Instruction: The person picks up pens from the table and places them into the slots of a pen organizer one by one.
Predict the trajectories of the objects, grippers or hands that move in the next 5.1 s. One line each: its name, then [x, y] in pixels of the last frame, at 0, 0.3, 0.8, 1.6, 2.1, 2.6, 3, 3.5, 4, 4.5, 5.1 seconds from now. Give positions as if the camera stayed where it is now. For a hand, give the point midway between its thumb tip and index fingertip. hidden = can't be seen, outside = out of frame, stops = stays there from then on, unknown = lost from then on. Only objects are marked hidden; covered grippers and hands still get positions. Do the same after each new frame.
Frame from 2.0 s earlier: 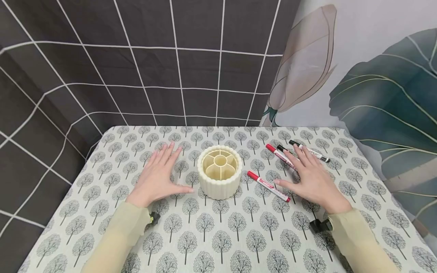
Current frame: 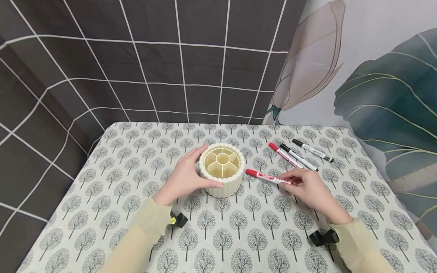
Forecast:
red-capped white marker: [270, 178] [273, 173] [277, 153] [268, 130] [249, 149] [241, 153] [238, 156] [227, 147] stops
left hand: [217, 163] [217, 163] [218, 163] [217, 164] [217, 163] [217, 163] [217, 163] [215, 165] [210, 176] [209, 170] [217, 163]
right hand: [284, 184] [287, 174] [297, 150] [290, 122] [262, 140] [245, 149] [241, 152] [266, 147] [293, 152] [300, 161] [301, 165]

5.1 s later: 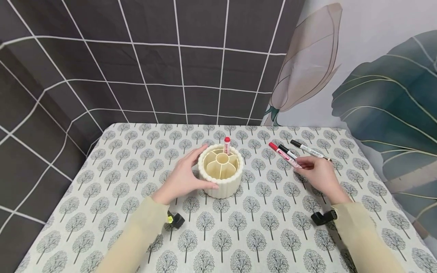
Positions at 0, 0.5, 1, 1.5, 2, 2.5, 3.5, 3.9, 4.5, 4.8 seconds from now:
red-capped white marker: [285, 156] [285, 157] [286, 157] [289, 156] [285, 152] [283, 147] [267, 140] [254, 147] [240, 155] [239, 159]
right hand: [299, 166] [297, 166] [299, 164] [301, 161] [302, 151] [301, 144] [291, 130] [273, 139] [248, 147] [243, 152]

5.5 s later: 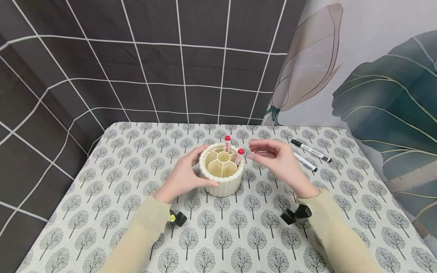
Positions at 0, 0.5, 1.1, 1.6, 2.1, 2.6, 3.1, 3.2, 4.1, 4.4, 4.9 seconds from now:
black-capped white marker: [304, 161] [304, 161] [304, 161] [298, 157] [298, 156] [298, 155] [298, 149] [298, 149] [287, 138] [279, 133] [265, 138]
left hand: [216, 164] [214, 166] [208, 172] [212, 166] [217, 162] stops
right hand: [254, 151] [292, 146] [312, 158] [310, 164] [311, 164] [311, 163] [312, 155] [313, 154] [305, 135] [298, 127] [283, 130]

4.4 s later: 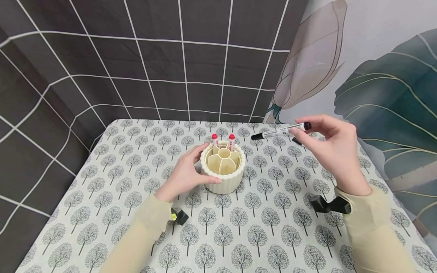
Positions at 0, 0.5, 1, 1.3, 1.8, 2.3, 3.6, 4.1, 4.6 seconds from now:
black-capped white marker: [281, 131] [265, 136] [254, 151] [248, 154] [242, 156] [241, 159] [240, 151] stops
right hand: [300, 126] [284, 128] [263, 142] [251, 146] [244, 151] [242, 152] [266, 145] [292, 149] [320, 151]

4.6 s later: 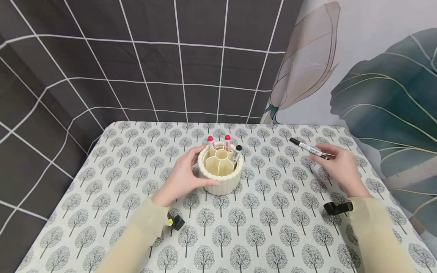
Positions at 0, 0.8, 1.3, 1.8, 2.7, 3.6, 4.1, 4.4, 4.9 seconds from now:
black-capped white marker: [310, 149] [310, 148] [310, 148] [310, 148] [309, 140] [290, 130] [273, 122] [255, 130] [239, 148]
left hand: [215, 164] [208, 170] [213, 162] stops
right hand: [317, 150] [325, 154] [325, 155] [325, 155] [326, 138] [313, 129] [307, 123] [293, 131] [266, 145]

